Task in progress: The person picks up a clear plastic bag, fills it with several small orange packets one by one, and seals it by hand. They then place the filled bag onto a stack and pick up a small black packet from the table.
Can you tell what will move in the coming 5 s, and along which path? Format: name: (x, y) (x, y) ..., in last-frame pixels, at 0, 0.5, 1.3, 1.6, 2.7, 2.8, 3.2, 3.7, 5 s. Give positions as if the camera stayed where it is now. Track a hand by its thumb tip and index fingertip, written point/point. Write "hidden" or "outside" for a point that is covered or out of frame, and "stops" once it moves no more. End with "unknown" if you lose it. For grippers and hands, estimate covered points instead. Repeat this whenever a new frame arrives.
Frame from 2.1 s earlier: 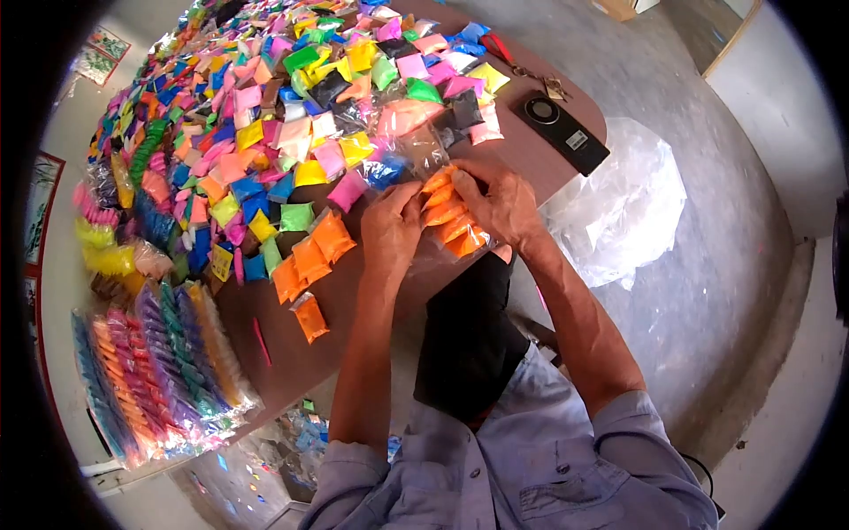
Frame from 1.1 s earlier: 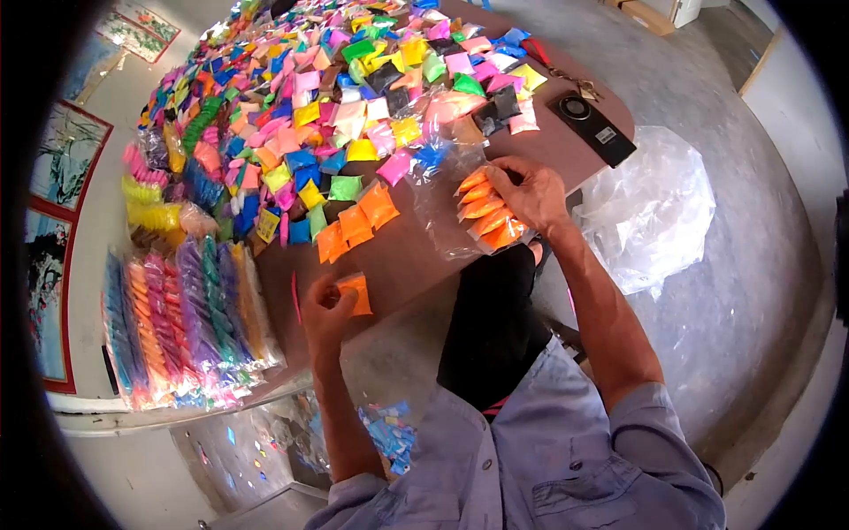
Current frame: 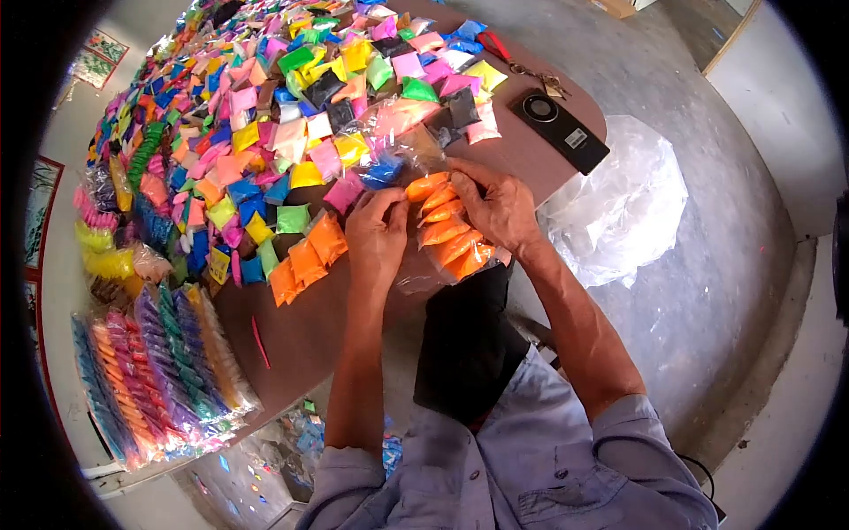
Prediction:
small orange packet: (284, 280) (284, 280) (266, 282) (333, 228) (428, 168) stops
small orange packet: (306, 261) (306, 261) (306, 261) (306, 261) (306, 261) (306, 261) (306, 261) (303, 256) (421, 158)
left hand: (400, 201)/(398, 190) (408, 202)/(409, 185) (272, 292)/(263, 280) (331, 239)/(319, 224) (409, 186)/(410, 177) (406, 183)/(409, 171) (380, 205)/(371, 184) (304, 261)/(284, 250) (399, 173)/(399, 160)
right hand: (457, 180)/(454, 168) (454, 183)/(453, 165) (456, 184)/(455, 168) (457, 184)/(456, 168) (452, 181)/(450, 153) (451, 184)/(450, 154) (452, 186)/(448, 157) (451, 186)/(449, 159) (451, 188)/(450, 151)

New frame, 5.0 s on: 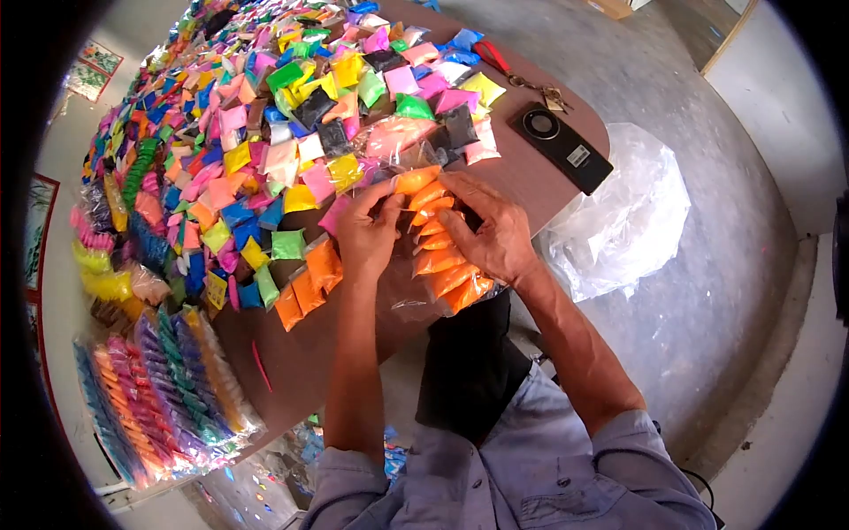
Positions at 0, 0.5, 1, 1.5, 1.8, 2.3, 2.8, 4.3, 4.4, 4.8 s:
clear plastic bag: (436, 241) (434, 243) (416, 252) (381, 304) (376, 305) (380, 303) stops
small orange packet: (417, 180) (417, 182) (410, 191) (358, 247) (357, 248) (357, 244) (364, 243) hidden hidden hidden
small orange packet: (308, 290) (308, 290) (295, 304) (284, 317) (297, 286) (314, 250) (342, 243) (351, 239) stops
small orange packet: (325, 265) (325, 265) (325, 265) (325, 265) (325, 265) hidden hidden (295, 269) (296, 261) (328, 241)
left hand: (394, 198)/(394, 184) (390, 210)/(396, 188) (323, 259)/(304, 248) (293, 319)/(270, 301) (296, 289)/(289, 279) (314, 255)/(305, 249) (334, 254)/(332, 242) (290, 289)/(281, 285) (293, 280)/(285, 278) (324, 260)/(311, 240)
right hand: (449, 216)/(447, 177) (445, 217)/(444, 182) (441, 226)/(436, 195) (394, 280)/(387, 246) (395, 275)/(390, 241) (392, 269)/(389, 236) (383, 256)/(375, 221) stops

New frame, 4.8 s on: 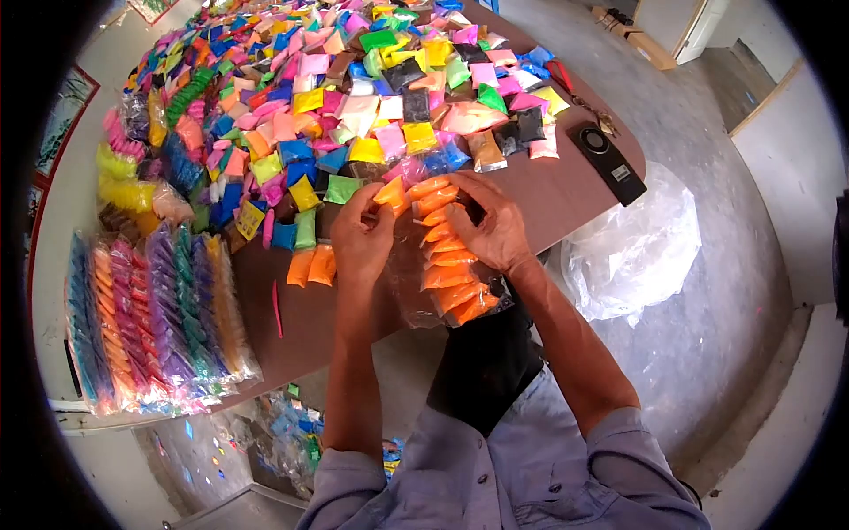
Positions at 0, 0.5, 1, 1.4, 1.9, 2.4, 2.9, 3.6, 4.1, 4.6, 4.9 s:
small orange packet: (391, 193) (408, 180) (428, 175) (424, 174) (419, 174) (419, 173) (419, 175) (430, 172) hidden hidden hidden
small orange packet: (322, 265) (322, 265) (322, 265) (322, 265) (322, 265) (341, 273) (384, 176) (416, 163) (427, 166) stops
left hand: (386, 208)/(378, 186) (390, 194)/(394, 186) (400, 193)/(404, 177) (389, 199)/(386, 182) (332, 273)/(323, 267) (337, 267)/(323, 253) (372, 181)/(368, 172) (400, 179)/(400, 173) (400, 175)/(403, 161) (405, 179)/(413, 163) (343, 209)/(344, 198)
right hand: (453, 210)/(454, 179) (451, 211)/(454, 179) (448, 215)/(451, 178) (447, 216)/(451, 179) (448, 214)/(455, 177) (448, 213)/(454, 178) (451, 212)/(455, 179) (448, 214)/(455, 176) (439, 194)/(443, 159) (445, 190)/(447, 153) (447, 187)/(447, 155)

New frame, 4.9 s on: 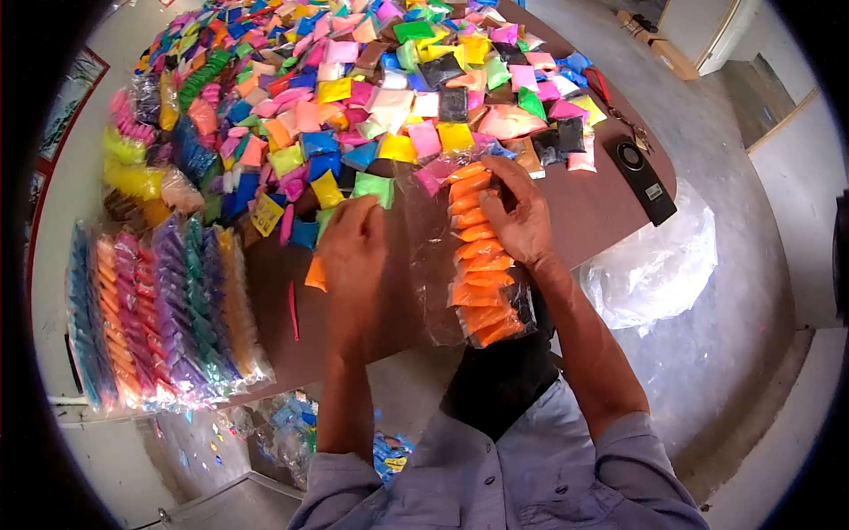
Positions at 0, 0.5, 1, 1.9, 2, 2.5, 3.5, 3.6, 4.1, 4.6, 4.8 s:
clear plastic bag: (470, 254) (471, 258) (476, 254) (473, 250) (473, 248) (471, 249) (385, 294) (388, 289) (387, 286) (398, 284) (395, 286)
small orange packet: (317, 273) (344, 276) (420, 173) (463, 160) (466, 158) (464, 159) hidden hidden hidden hidden hidden
left hand: (374, 212)/(376, 200) (344, 277)/(330, 259) (411, 182)/(406, 173) (434, 172)/(442, 156) (436, 169)/(445, 154) (399, 237)/(382, 212) (361, 337)/(306, 299) (376, 343)/(315, 296) (380, 344)/(319, 291) (393, 344)/(352, 278) (385, 346)/(338, 288)
right hand: (486, 196)/(488, 162) (487, 197)/(487, 162) (485, 194)/(487, 162) (480, 200)/(486, 161) (480, 198)/(489, 156) (480, 197)/(490, 158) (502, 276)/(504, 251) (500, 268)/(505, 239) (497, 258)/(499, 242) stops

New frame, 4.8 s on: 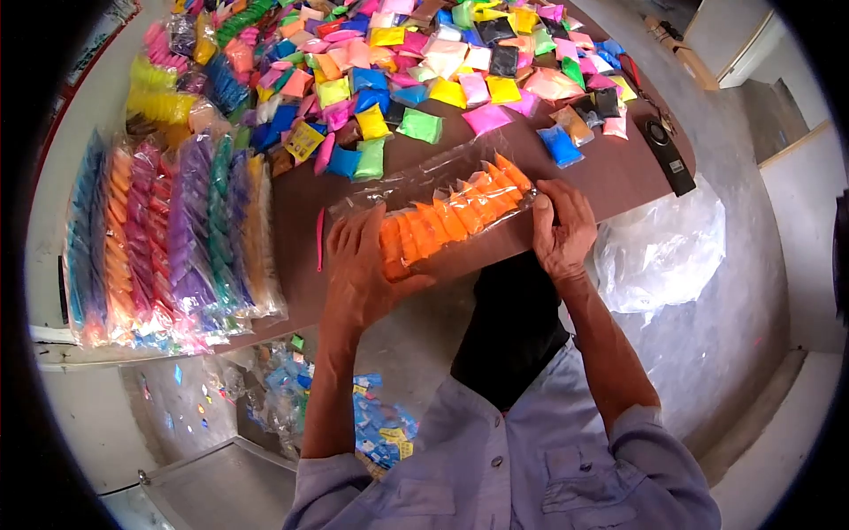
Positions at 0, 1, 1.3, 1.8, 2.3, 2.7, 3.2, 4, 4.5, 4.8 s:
clear plastic bag: (442, 209) (430, 221) (434, 219) (441, 216) (443, 217) (449, 211) (456, 209) (463, 213) stops
left hand: (421, 276)/(382, 206) (392, 285)/(355, 227) (392, 291)/(356, 235) (430, 271)/(399, 206) (441, 268)/(412, 208) (464, 254)/(429, 196) (483, 249)/(459, 188) (525, 232)/(501, 172) (533, 226)/(509, 166) (526, 208)/(505, 159)

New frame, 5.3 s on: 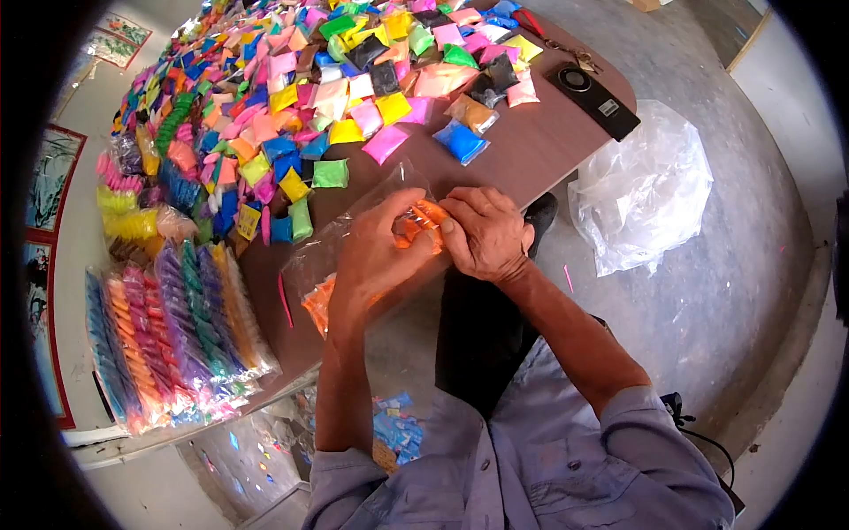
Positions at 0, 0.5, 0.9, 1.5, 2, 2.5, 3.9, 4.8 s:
clear plastic bag: (370, 252) (372, 252) (367, 264) (370, 260) (357, 271) (356, 275) (348, 279) (344, 284)
left hand: (425, 231)/(417, 193) (435, 240)/(423, 195) (396, 247)/(389, 236) (387, 235)/(384, 229) (342, 269)/(330, 256) (344, 281)/(338, 278) (320, 293)/(315, 281) (299, 310)/(290, 295)
right hand: (447, 222)/(446, 206) (446, 221)/(445, 205) (432, 209)/(422, 190) (415, 221)/(409, 215) (410, 229)/(402, 225) (367, 266)/(356, 249) (367, 259)/(367, 252) (368, 259)/(367, 253)

